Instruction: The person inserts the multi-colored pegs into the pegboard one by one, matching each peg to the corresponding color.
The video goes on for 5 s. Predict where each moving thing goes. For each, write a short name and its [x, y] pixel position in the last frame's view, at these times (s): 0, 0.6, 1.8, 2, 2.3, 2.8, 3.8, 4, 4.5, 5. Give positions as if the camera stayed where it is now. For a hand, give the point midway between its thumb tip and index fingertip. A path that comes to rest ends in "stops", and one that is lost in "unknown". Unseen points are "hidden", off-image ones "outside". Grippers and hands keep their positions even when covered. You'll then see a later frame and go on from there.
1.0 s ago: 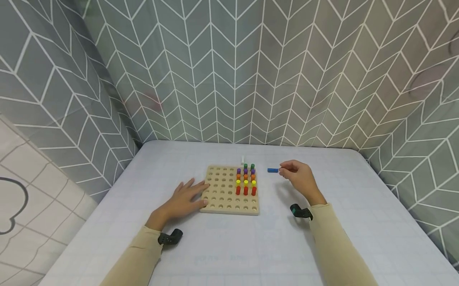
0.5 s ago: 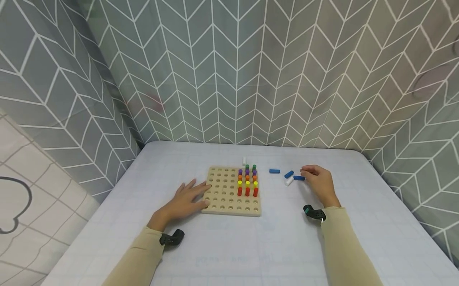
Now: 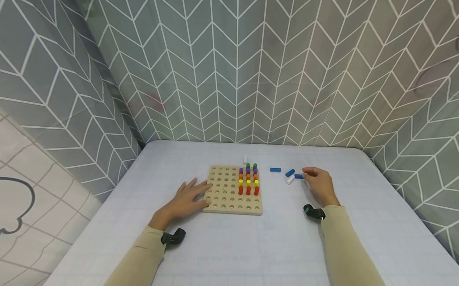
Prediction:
blue peg: [300, 176] [299, 177] [280, 180] [278, 181] [272, 186] [267, 189] [260, 194] stops
right hand: [304, 173] [301, 178] [281, 178] [278, 179] [273, 185] [266, 186] [259, 192] stops

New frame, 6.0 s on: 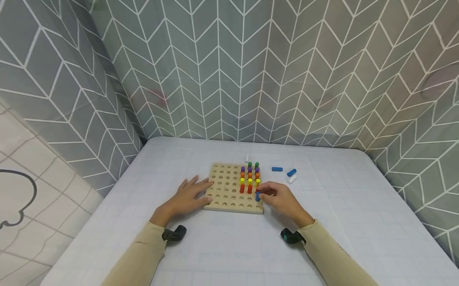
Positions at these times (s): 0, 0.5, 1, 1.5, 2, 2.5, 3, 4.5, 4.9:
white peg: [293, 180] [293, 180] [293, 180] [292, 180] [292, 179] [293, 178] [290, 177] [265, 196] [263, 198]
right hand: [257, 194] [276, 182] [296, 176] [295, 176] [292, 179] [293, 179] [290, 179] [262, 196] [261, 199]

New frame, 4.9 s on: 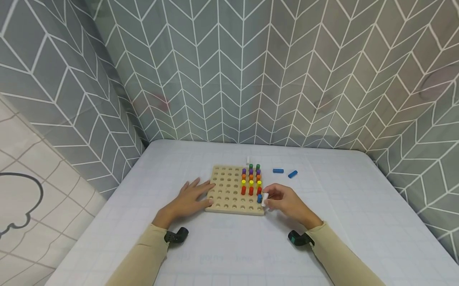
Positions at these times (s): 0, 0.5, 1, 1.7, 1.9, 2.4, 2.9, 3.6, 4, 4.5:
right hand: [263, 200] [260, 203] [259, 205] [261, 203] [265, 199] [287, 179] [295, 173] stops

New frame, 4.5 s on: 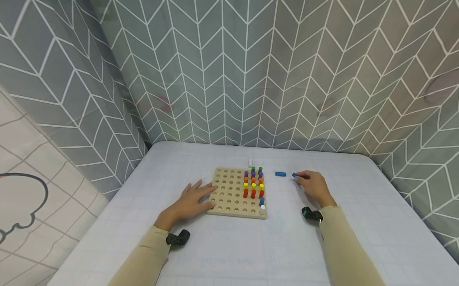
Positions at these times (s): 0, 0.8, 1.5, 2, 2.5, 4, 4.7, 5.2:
blue peg: [295, 176] [287, 178] [279, 181] [274, 185] [269, 186] [255, 196] [254, 198] [254, 199]
right hand: [297, 177] [287, 176] [279, 178] [275, 182] [270, 184] [255, 195] [253, 199] [252, 201]

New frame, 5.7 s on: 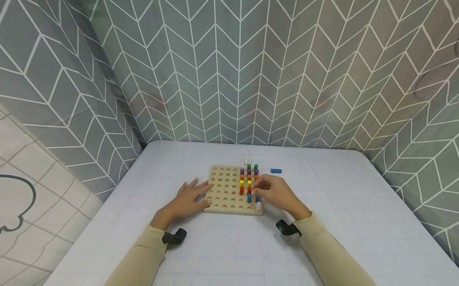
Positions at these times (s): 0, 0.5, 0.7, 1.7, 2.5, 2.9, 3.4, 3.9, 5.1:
right hand: [252, 191] [262, 182] [265, 181] [282, 176] [284, 170] [279, 169] [275, 173] [279, 170] [271, 175]

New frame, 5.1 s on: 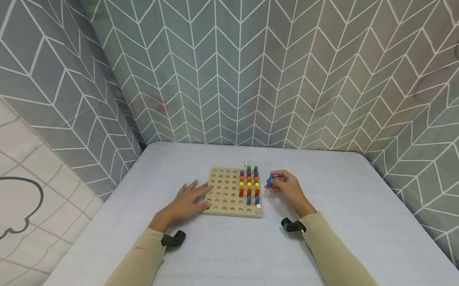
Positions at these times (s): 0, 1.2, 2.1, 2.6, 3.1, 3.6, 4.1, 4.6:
blue peg: [270, 180] [252, 186] [243, 195] [242, 197] stops
right hand: [271, 177] [251, 183] [242, 195] [240, 198] [240, 198] [242, 196] [255, 179] [260, 166]

